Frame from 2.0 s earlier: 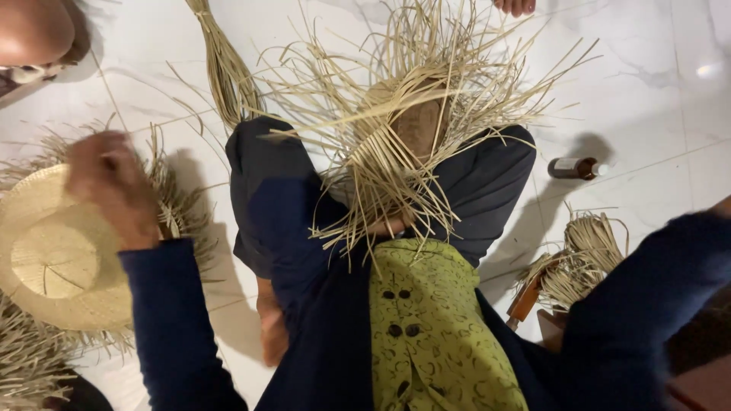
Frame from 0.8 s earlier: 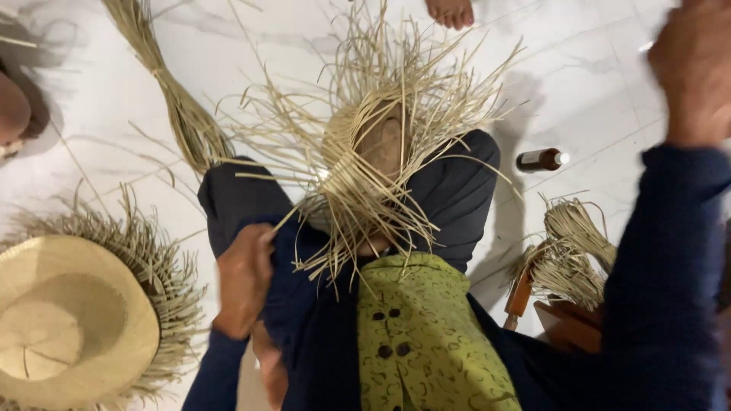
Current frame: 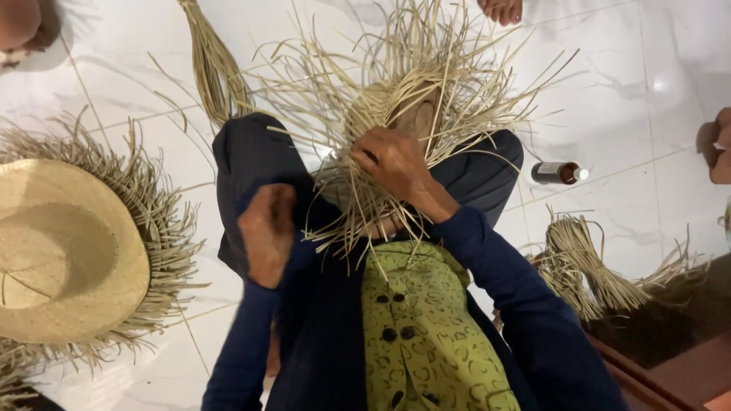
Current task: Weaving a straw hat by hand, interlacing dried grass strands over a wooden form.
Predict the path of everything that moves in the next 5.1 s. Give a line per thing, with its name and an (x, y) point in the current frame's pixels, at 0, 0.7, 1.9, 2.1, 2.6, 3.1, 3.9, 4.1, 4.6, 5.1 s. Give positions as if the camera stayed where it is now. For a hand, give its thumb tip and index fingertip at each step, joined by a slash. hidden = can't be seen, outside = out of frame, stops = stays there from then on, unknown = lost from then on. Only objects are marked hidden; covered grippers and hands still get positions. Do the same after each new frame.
left hand: (286, 194)/(291, 193) (354, 151)/(353, 163) (344, 151)/(335, 144) (348, 151)/(343, 148) (351, 154)/(350, 154) (346, 151)/(347, 149) (356, 149)/(353, 151) (360, 148)/(353, 150) (364, 142)/(356, 163) (368, 142)/(363, 149)
right hand: (352, 152)/(356, 150) (410, 108)/(414, 110) (359, 166)/(352, 164) (360, 141)/(337, 153) (363, 160)/(350, 145) (350, 155)/(345, 145) (360, 147)/(358, 134) (364, 158)/(363, 148) (370, 153)/(366, 131) (373, 145)/(376, 134)

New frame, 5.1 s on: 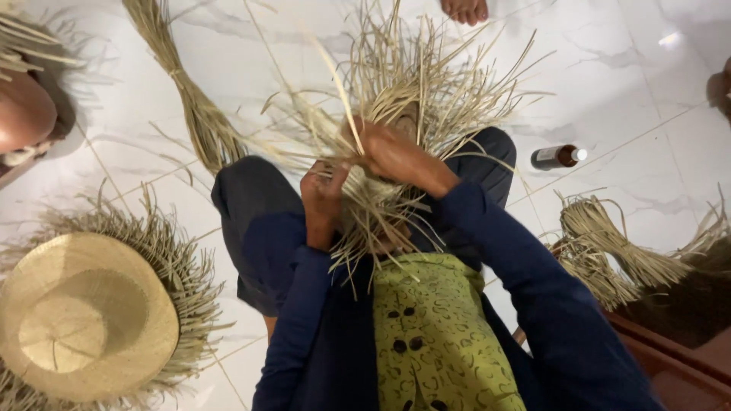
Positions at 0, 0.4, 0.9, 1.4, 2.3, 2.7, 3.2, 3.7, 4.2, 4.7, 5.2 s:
left hand: (348, 159)/(345, 166) (355, 157)/(342, 161) (357, 150)/(354, 158) (358, 146)/(354, 159) (362, 144)/(348, 167) (366, 142)/(345, 149) (374, 143)/(360, 170) (367, 141)/(352, 167) (364, 142)/(350, 150) (363, 137)/(350, 154) (360, 139)/(336, 160)
right hand: (354, 160)/(355, 149) (348, 166)/(354, 156) (364, 164)/(361, 158) (368, 167)/(360, 160) (371, 148)/(366, 144) (360, 144)/(360, 137) (377, 157)/(379, 155) (358, 128)/(369, 123) (376, 164)/(374, 160) (476, 209)/(442, 185) (554, 144)/(553, 141)

